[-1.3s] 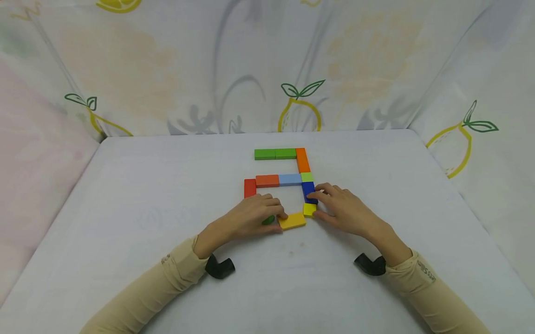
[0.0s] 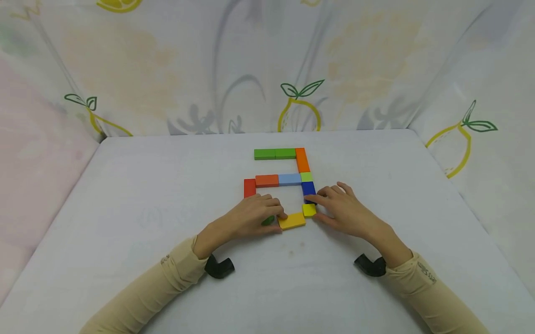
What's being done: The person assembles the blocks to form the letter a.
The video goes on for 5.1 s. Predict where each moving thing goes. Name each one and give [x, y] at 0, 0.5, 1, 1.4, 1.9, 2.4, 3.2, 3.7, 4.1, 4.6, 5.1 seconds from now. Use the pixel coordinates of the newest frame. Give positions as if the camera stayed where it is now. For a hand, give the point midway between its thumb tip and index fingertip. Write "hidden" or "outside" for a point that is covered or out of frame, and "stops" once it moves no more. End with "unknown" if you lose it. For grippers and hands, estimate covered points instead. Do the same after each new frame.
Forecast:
teal rectangular block: hidden hidden hidden hidden hidden [337, 200] [339, 202] [337, 214] [335, 218] stops
left hand: [279, 228] [279, 228] [281, 230] [282, 230] [275, 224] [263, 223] [248, 193] [245, 197] stops
right hand: [305, 210] [306, 214] [312, 218] [312, 215] [313, 213] [327, 197] [331, 204] [328, 214] [326, 218] stops

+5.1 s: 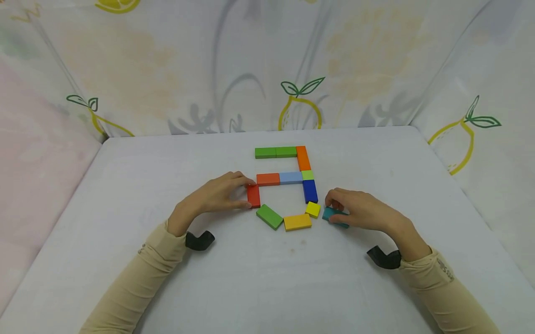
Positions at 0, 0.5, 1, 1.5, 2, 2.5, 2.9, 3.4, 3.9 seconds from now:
left hand: [247, 197] [246, 197] [256, 207] [258, 214] [259, 214] [272, 221] stops
right hand: [325, 216] [325, 216] [325, 216] [325, 216] [325, 216] [305, 220] [295, 224] [293, 223] [315, 202]

